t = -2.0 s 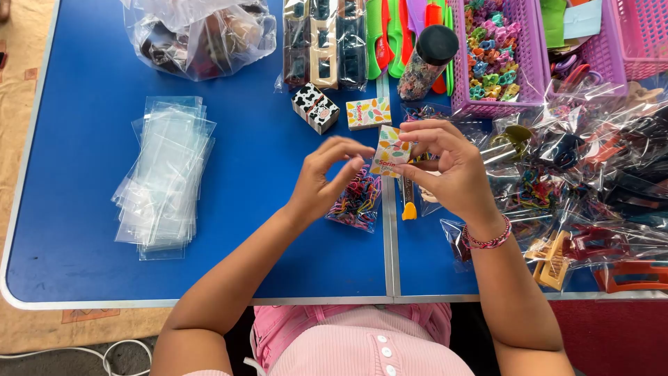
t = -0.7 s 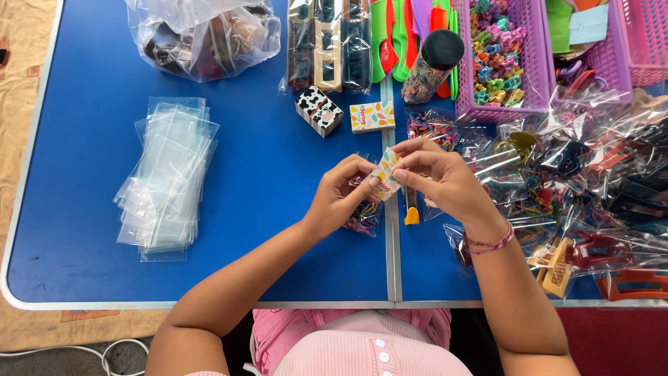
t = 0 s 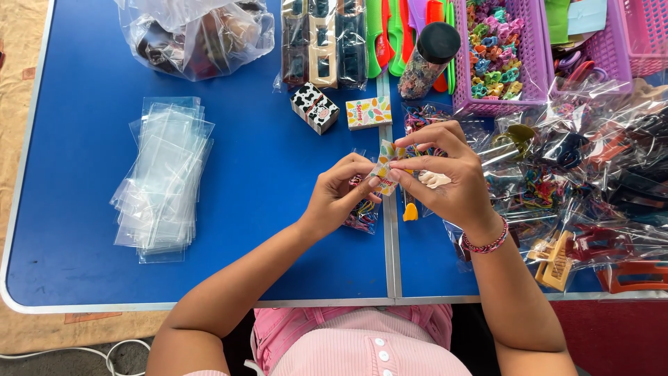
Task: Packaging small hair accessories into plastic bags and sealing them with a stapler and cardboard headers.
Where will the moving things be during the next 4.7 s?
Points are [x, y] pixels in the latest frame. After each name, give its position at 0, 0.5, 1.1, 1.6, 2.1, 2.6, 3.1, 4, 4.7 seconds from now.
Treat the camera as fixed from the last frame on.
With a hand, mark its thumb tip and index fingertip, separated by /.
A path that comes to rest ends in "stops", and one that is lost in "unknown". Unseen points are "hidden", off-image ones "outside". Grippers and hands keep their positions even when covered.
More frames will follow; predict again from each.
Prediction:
leaf-patterned Spring header card: [384, 169] [369, 149] [380, 159] [387, 167] [386, 172] [386, 173] [383, 173] [419, 121] [394, 137]
small clear bag of colorful hair elastics: [361, 207] [361, 207] [361, 207] [361, 207] [361, 207] [361, 207] [361, 207] [355, 198] [374, 187]
left hand: [378, 178]/[387, 168] [356, 158]/[364, 154] [370, 170]/[376, 163] [376, 178]/[368, 153] [377, 179]/[375, 172] [378, 180]/[379, 170] [372, 177]/[376, 173] [364, 166]/[361, 140] [374, 180]/[371, 146]
right hand: [392, 171]/[392, 166] [401, 172]/[400, 177] [383, 186]/[382, 150] [387, 183]/[385, 164] [392, 181]/[391, 168] [393, 180]/[394, 166] [390, 178]/[390, 170] [429, 136]/[422, 122] [391, 174]/[397, 133]

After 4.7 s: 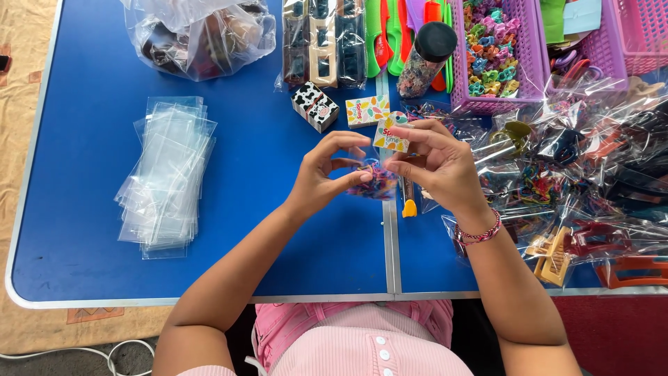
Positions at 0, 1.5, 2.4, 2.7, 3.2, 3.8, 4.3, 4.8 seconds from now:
leaf-patterned Spring header card: [392, 133] [395, 131] [396, 149] [396, 158] [393, 157] [398, 153] stops
small clear bag of colorful hair elastics: [373, 181] [376, 180] [376, 183] [376, 191] [374, 198] [377, 200] [374, 196] [380, 186]
left hand: [372, 175]/[370, 142] [370, 159]/[371, 156] [371, 169]/[371, 163] [375, 169]/[376, 165] [374, 168]/[373, 159] [366, 167]/[375, 164] [362, 170]/[376, 173] [365, 175]/[380, 151]
right hand: [390, 169]/[395, 129] [389, 171]/[392, 128] [400, 170]/[403, 148] [398, 173]/[401, 156] [397, 179]/[397, 158] [409, 167]/[404, 157] [403, 179]/[401, 159] [402, 175]/[404, 153]

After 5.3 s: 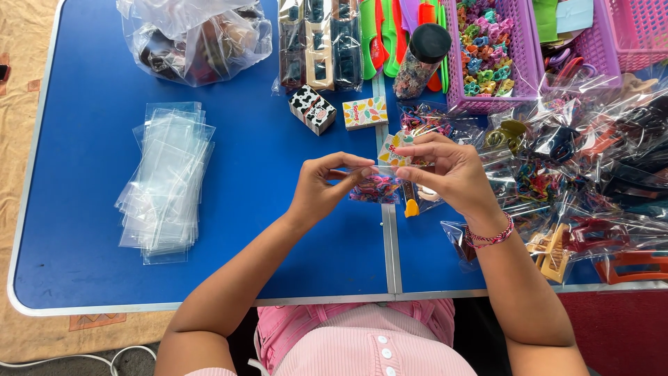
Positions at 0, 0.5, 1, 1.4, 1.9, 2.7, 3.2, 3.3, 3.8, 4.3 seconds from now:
leaf-patterned Spring header card: [397, 149] [395, 150] [393, 151] [397, 145] [400, 146] [394, 157] [392, 161] [392, 163] [391, 169] [390, 170]
small clear bag of colorful hair elastics: [376, 186] [377, 187] [373, 190] [376, 190] [370, 192] [370, 198] [373, 200] [372, 200] [374, 205] [376, 204]
left hand: [369, 171]/[373, 162] [377, 177]/[378, 171] [374, 175]/[375, 171] [372, 172]/[375, 165] [368, 171]/[371, 163] [371, 173]/[372, 163] [372, 175]/[373, 165] [373, 176]/[373, 164] [377, 182]/[373, 167] [377, 182]/[374, 165]
right hand: [399, 177]/[401, 151] [398, 179]/[399, 150] [396, 182]/[395, 150] [398, 177]/[400, 144] [407, 154]/[409, 139] [400, 164]/[396, 153] [405, 163]/[397, 153] [406, 164]/[400, 154] [401, 174]/[398, 160] [401, 176]/[396, 161]

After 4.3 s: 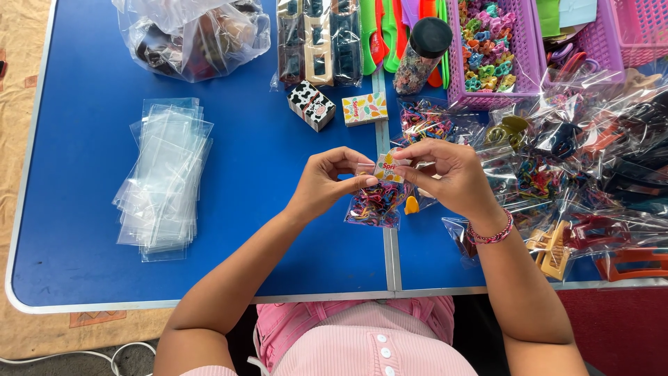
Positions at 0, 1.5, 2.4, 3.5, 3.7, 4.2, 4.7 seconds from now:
leaf-patterned Spring header card: [390, 167] [387, 166] [383, 162] [381, 160] [351, 132] [351, 133] [380, 163]
small clear bag of colorful hair elastics: [376, 202] [372, 195] [376, 195] [371, 188] [355, 169] [355, 171] [374, 198]
yellow and metal stapler: [410, 191] [410, 191] [410, 191] [410, 191] [410, 191] [399, 169] [455, 144]
left hand: [377, 179]/[374, 161] [373, 175]/[375, 161] [372, 170]/[371, 157] [367, 165]/[369, 161] [344, 142]/[344, 140] [343, 142]/[343, 141] [370, 172]/[368, 166]
right hand: [401, 173]/[396, 157] [394, 175]/[393, 148] [393, 176]/[393, 161] [401, 166]/[400, 163] [405, 159]/[419, 162] [402, 161]/[413, 160] [458, 126]/[452, 116]

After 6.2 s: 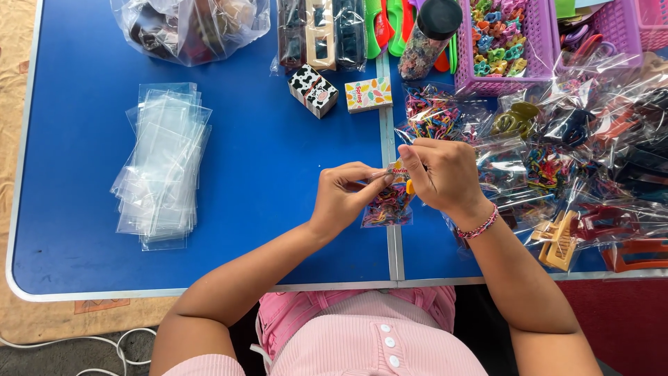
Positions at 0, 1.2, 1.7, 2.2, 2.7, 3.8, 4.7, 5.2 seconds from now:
leaf-patterned Spring header card: [398, 172] [398, 173] [398, 176] [378, 145] [329, 124] stops
small clear bag of colorful hair elastics: [388, 204] [394, 207] [396, 208] [375, 174] [331, 158] stops
yellow and metal stapler: [413, 173] [412, 175] [410, 178] [471, 146] [547, 122] [598, 120] outside [553, 130]
cream claw clip in clear wrapper: [440, 174] [440, 174] [440, 174] [440, 174] [440, 174] [495, 168] [595, 172] hidden
left hand: [389, 177]/[390, 168] [392, 181]/[392, 169] [394, 183]/[395, 173] [370, 153]/[368, 147] [328, 127]/[324, 110] [347, 144]/[353, 134] [339, 144]/[348, 138] [338, 143]/[348, 140]
right hand: [407, 144]/[419, 179] [410, 142]/[424, 178] [410, 145]/[423, 177] [522, 137]/[466, 138] [576, 148]/[525, 116] [553, 122]/[574, 118] outside [524, 93]/[534, 87]

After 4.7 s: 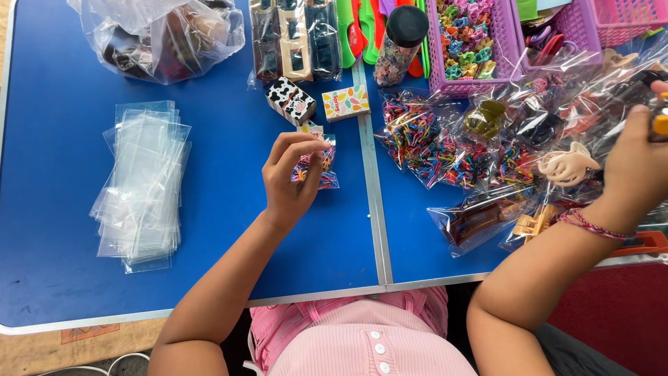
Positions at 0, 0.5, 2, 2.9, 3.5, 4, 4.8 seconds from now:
yellow and metal stapler: [660, 113] [520, 129] [417, 163] [412, 162] [410, 163] [404, 170] [419, 153]
small clear bag of colorful hair elastics: [408, 127] [408, 127] [367, 190] [363, 197] [370, 202] [361, 211] [381, 211]
left hand: [319, 153]/[328, 147] [318, 153]/[327, 149] [372, 198]/[372, 165] [362, 179]/[367, 175] [369, 184]/[375, 175] [369, 191]/[373, 182] [342, 115]/[338, 90]
right hand: [647, 106]/[657, 83] [494, 94]/[502, 88] [384, 173]/[387, 169] [383, 178]/[385, 173] [383, 179]/[382, 170] [383, 189]/[386, 183] [398, 165]/[404, 149]

